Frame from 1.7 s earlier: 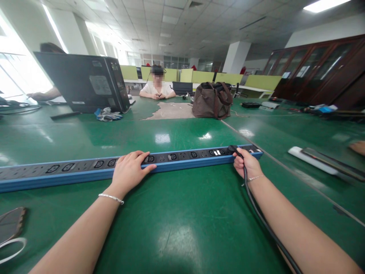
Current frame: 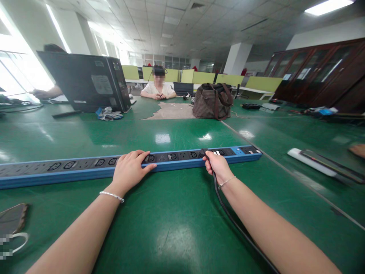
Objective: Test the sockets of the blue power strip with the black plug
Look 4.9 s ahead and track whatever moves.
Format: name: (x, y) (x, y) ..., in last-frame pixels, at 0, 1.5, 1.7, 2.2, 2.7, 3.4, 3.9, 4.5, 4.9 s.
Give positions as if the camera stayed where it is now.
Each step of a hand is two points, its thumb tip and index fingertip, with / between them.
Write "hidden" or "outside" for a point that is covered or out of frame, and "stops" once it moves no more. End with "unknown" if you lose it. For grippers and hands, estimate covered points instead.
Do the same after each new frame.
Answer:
black plug with power cord: (204, 152) (203, 153) (203, 152) (208, 146) (231, 145) (232, 148) (229, 147) (226, 144) (226, 145)
right hand: (207, 153)/(204, 159) (207, 157)/(206, 148) (207, 157)/(207, 147) (211, 150)/(211, 141) (236, 146)/(235, 141) (236, 150)/(235, 144) (233, 147)/(232, 143) (229, 146)/(229, 141) (230, 146)/(229, 142)

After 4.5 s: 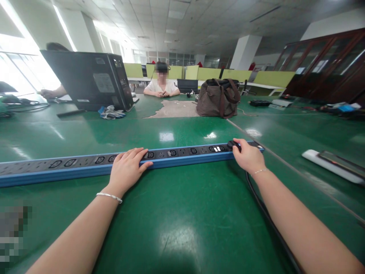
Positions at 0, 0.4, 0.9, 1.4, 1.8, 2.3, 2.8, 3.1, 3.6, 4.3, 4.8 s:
black plug with power cord: (232, 144) (232, 145) (233, 145) (243, 136) (244, 142) (241, 144) stops
right hand: (235, 147)/(236, 141) (236, 147)/(235, 142) (236, 147)/(236, 142) (250, 138)/(247, 132) (250, 143)/(248, 138) (246, 145)/(243, 140) (244, 146)/(242, 141) (244, 146)/(243, 141) stops

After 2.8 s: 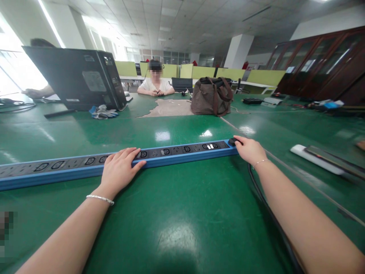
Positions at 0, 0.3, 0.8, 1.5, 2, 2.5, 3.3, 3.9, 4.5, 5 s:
black plug with power cord: (232, 142) (233, 142) (232, 142) (232, 142) (233, 142) (247, 129) (157, 148) (156, 149) stops
right hand: (235, 143)/(234, 138) (236, 143)/(235, 138) (236, 143)/(235, 138) (235, 142)/(235, 136) (236, 144)/(237, 136) (247, 133)/(249, 125) (161, 145)/(158, 141) unknown

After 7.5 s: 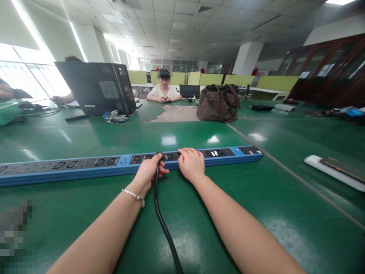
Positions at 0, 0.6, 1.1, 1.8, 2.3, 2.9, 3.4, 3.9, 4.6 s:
black plug with power cord: (159, 156) (159, 154) (116, 147) (123, 158) stops
left hand: (163, 155)/(164, 164) (161, 152)/(163, 162) (110, 145)/(108, 155) (123, 157)/(117, 166) (123, 158)/(119, 170) (123, 156)/(117, 170) (125, 158)/(124, 169) (125, 158)/(121, 168) (124, 157)/(121, 166)

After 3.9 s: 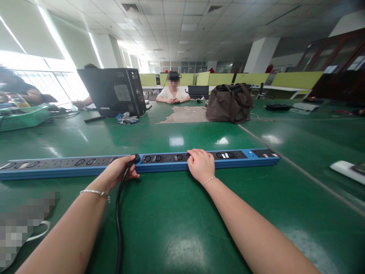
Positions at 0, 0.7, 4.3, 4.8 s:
black plug with power cord: (136, 158) (137, 159) (102, 160) (102, 160)
left hand: (137, 157)/(134, 167) (136, 157)/(133, 165) (99, 157)/(98, 166) unknown

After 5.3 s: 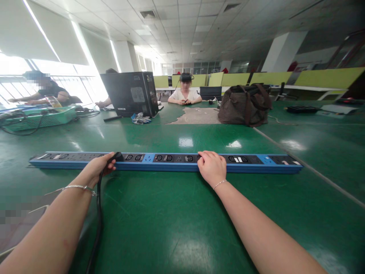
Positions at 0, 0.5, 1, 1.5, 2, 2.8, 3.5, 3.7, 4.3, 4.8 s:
black plug with power cord: (118, 156) (139, 148) (145, 155) (146, 155) stops
left hand: (116, 155)/(114, 161) (132, 145)/(135, 155) (140, 153)/(144, 160) (145, 152)/(145, 164) (148, 153)/(147, 154) (147, 162)/(146, 152) (145, 163)/(145, 152) (146, 163)/(145, 152) (149, 159)/(146, 153) (148, 160)/(146, 152)

